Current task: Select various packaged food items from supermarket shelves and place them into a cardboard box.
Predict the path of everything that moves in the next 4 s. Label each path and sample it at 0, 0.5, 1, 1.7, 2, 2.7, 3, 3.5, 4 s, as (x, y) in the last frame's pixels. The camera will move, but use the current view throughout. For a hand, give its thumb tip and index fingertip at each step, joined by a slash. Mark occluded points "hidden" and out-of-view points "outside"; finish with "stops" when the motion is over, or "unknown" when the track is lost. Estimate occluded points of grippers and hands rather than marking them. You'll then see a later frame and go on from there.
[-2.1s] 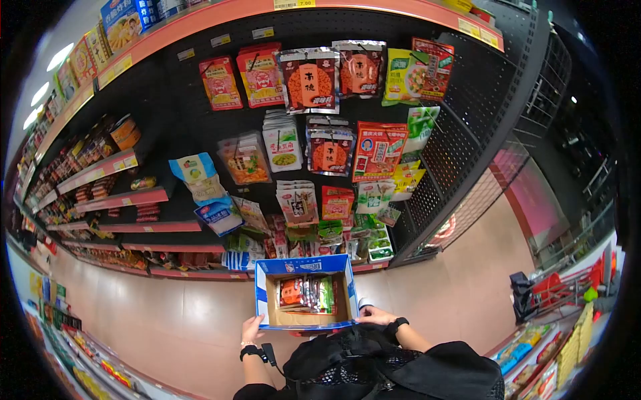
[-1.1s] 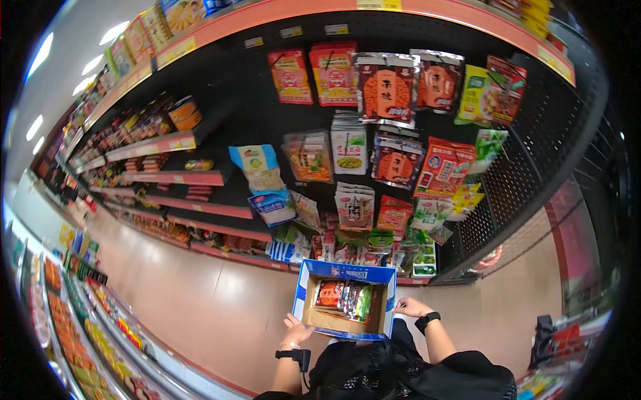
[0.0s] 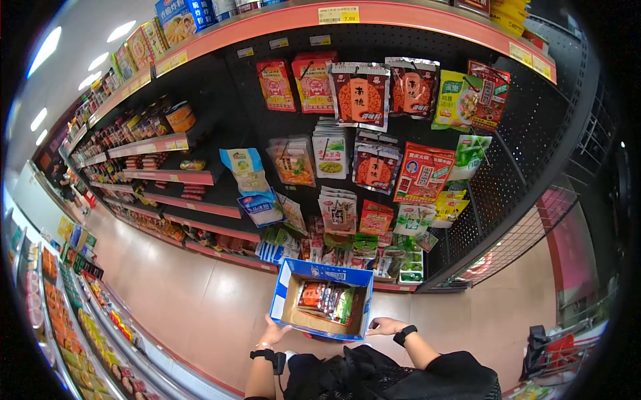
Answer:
red and yellow pickle packet: (317, 84) (317, 84) (317, 84) (317, 84) (317, 84) (320, 84) (297, 83) (267, 106) (290, 269)
left hand: (295, 322)/(272, 311) (278, 329)/(271, 316) (272, 326)/(274, 318) (272, 316)/(272, 314) (276, 277)/(283, 278) (318, 106)/(324, 103) (293, 100)/(299, 107) (251, 116)/(261, 124) (280, 267)/(285, 272)
right hand: (366, 332)/(372, 327) (352, 337)/(373, 329) (320, 327)/(328, 321) (323, 325)/(322, 324) (298, 322)/(302, 319) (292, 320)/(298, 319) (292, 318)/(297, 317) (290, 318)/(298, 316) (289, 287)/(289, 286)

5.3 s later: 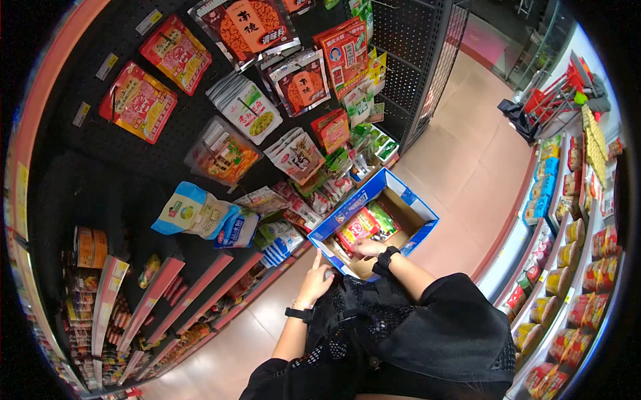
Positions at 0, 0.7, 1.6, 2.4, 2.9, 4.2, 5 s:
red and yellow pickle packet: (358, 230) (346, 245) (346, 245) (346, 245) (346, 245) hidden hidden
red and yellow pickle packet: (177, 55) (177, 55) (179, 50) (196, 91) (341, 223) (346, 245) (347, 248)
left hand: (332, 274)/(331, 267) (328, 269)/(325, 266) (183, 67)/(183, 70) (165, 118)/(176, 118) (318, 222)/(312, 224) (333, 278)/(324, 257) (215, 180)/(205, 164)
right hand: (352, 247)/(355, 253) (381, 250)/(384, 248) (385, 252)/(387, 252) (385, 252)/(388, 251) (384, 251)/(387, 250) (363, 259)/(365, 255) (374, 261)/(375, 261)

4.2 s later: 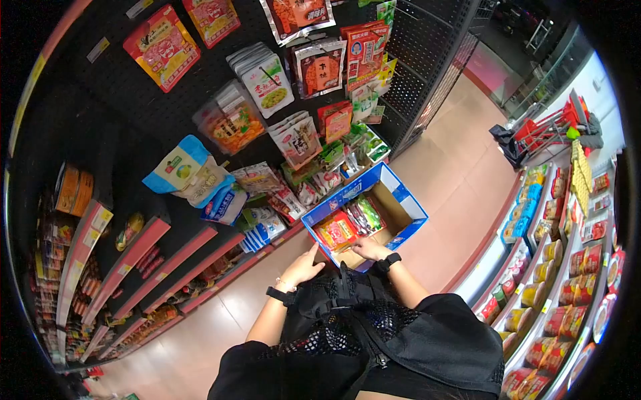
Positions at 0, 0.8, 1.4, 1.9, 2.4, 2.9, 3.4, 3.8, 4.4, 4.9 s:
red and yellow pickle packet: (162, 48) (162, 48) (163, 44) (173, 37) (168, 71) (151, 72) (265, 107) (338, 230) (388, 218) (359, 218)
left hand: (323, 262)/(315, 239) (230, 135)/(222, 117) (176, 71)/(178, 73) (181, 68)/(185, 66) (171, 116)/(179, 114) (136, 134)/(151, 124) (246, 167)/(251, 170) (314, 238)/(310, 238) (319, 251)/(314, 230) (319, 253)/(314, 231)
right hand: (352, 247)/(353, 244) (364, 249)/(365, 250) (365, 250)/(366, 250) (366, 250)/(367, 250) (365, 251)/(366, 251) (365, 250)/(366, 251) (364, 249)/(365, 249) (368, 223)/(363, 216) (388, 226)/(384, 228) (362, 224)/(363, 228)

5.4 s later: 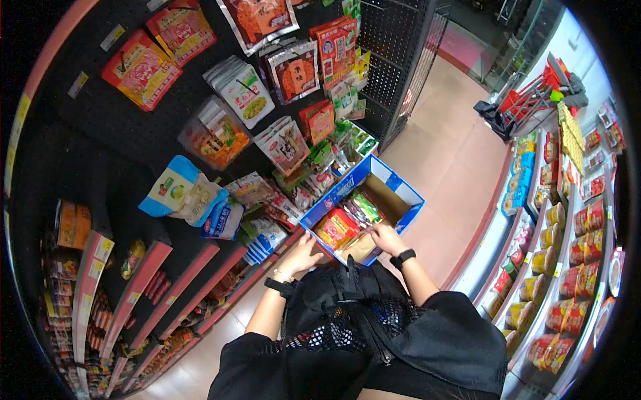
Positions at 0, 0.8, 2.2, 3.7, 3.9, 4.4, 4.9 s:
red and yellow pickle packet: (142, 70) (144, 73) (158, 111) (353, 217) hidden hidden hidden
left hand: (321, 254)/(312, 233) (154, 111)/(142, 105) (125, 161)/(137, 147) (317, 256)/(312, 235) (322, 255)/(317, 234) (311, 237)/(311, 226) (228, 158)/(210, 157)
right hand: (372, 230)/(370, 229) (372, 236)/(373, 237) (372, 236)/(372, 236) (366, 220)/(364, 212) (377, 230)/(374, 229) (372, 240)/(373, 242) (374, 239)/(375, 243)

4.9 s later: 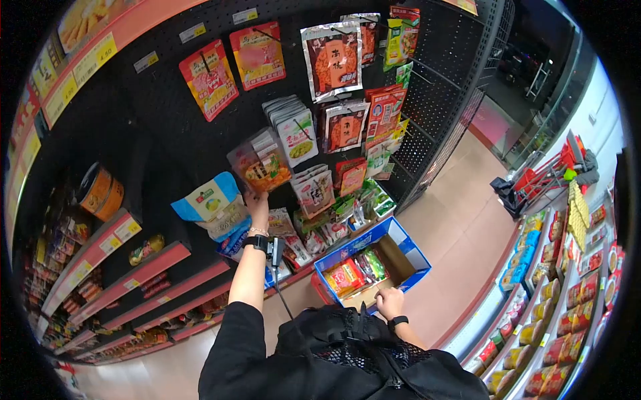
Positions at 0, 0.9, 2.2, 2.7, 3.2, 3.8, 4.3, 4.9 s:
clear packet of orange vegetables: (261, 162) (286, 199) (379, 274) (349, 277) stops
clear packet of orange vegetables: hidden (255, 158) (255, 158) (255, 158) (255, 158) (255, 158) (259, 164) (278, 193)
left hand: (266, 188)/(248, 182) (278, 213)/(283, 219) (330, 295)/(328, 277) (330, 294)/(330, 278) (330, 273)/(330, 258) (257, 181)/(260, 182) (263, 191)/(267, 193) (281, 223)/(285, 214)
right hand: (379, 293)/(379, 296) (380, 293)/(379, 296) (385, 269)/(383, 270) (371, 276)/(368, 276) (377, 289)/(377, 291) stops

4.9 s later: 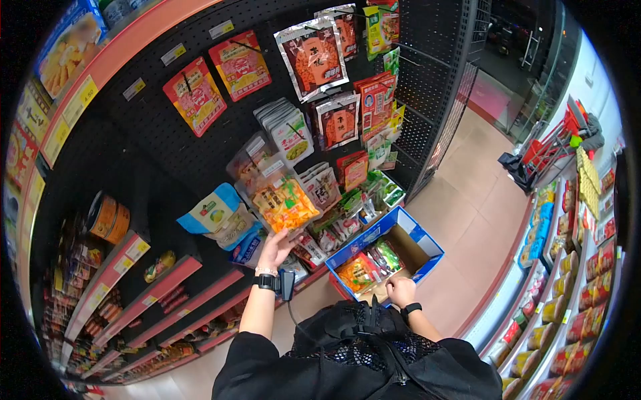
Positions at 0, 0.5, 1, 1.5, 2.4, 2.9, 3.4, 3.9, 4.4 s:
clear packet of orange vegetables: (279, 196) (281, 195) (368, 254) (403, 254) (360, 275) stops
clear packet of orange vegetables: (250, 158) (250, 158) (250, 158) (250, 158) (250, 158) (250, 158) (258, 164) (268, 174) (267, 210)
left hand: (284, 226)/(288, 216) (286, 232)/(290, 221) (341, 273)/(345, 266) (335, 290)/(332, 270) (339, 288)/(341, 281) (268, 196)/(271, 191) (261, 191)/(263, 191) (280, 208)/(282, 206) (284, 236)/(288, 227)
right hand: (389, 281)/(390, 281) (390, 282)/(390, 283) (385, 264)/(379, 253) (406, 256)/(411, 263) (390, 283)/(390, 284) stops

